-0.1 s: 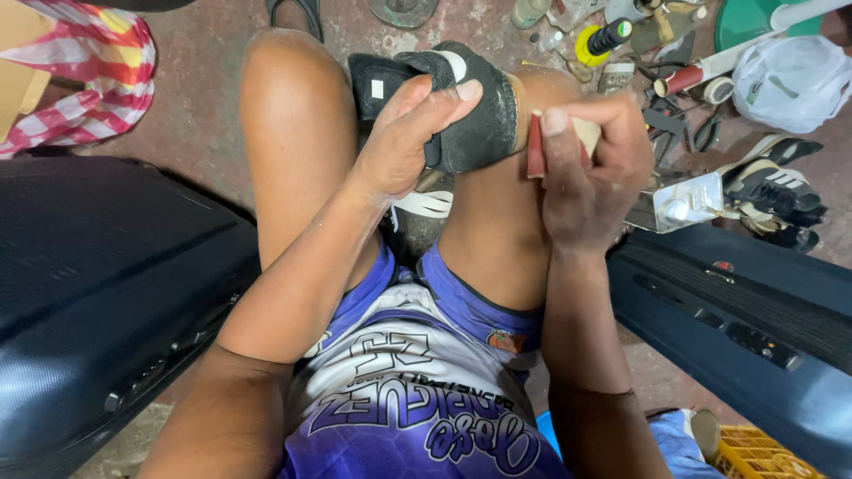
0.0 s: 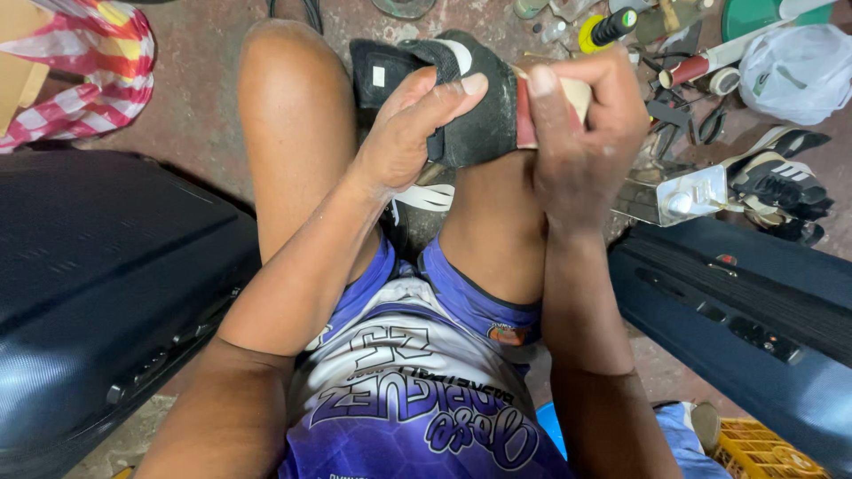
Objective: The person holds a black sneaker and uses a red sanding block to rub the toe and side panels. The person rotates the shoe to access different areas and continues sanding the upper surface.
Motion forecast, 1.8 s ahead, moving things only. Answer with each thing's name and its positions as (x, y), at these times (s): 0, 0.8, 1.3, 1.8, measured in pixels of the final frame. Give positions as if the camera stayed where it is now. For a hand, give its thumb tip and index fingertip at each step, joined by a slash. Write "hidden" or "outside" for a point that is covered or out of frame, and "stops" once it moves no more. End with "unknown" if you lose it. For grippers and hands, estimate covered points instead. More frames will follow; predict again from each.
red sanding block: (550, 110) (557, 112) (541, 126) (540, 150)
left hand: (467, 85)/(480, 93) (493, 138)/(508, 131) (480, 124)/(502, 108) (486, 123)/(504, 115)
right hand: (543, 78)/(553, 100) (543, 74)/(554, 83) (529, 97)/(539, 104) (519, 110)/(538, 111)

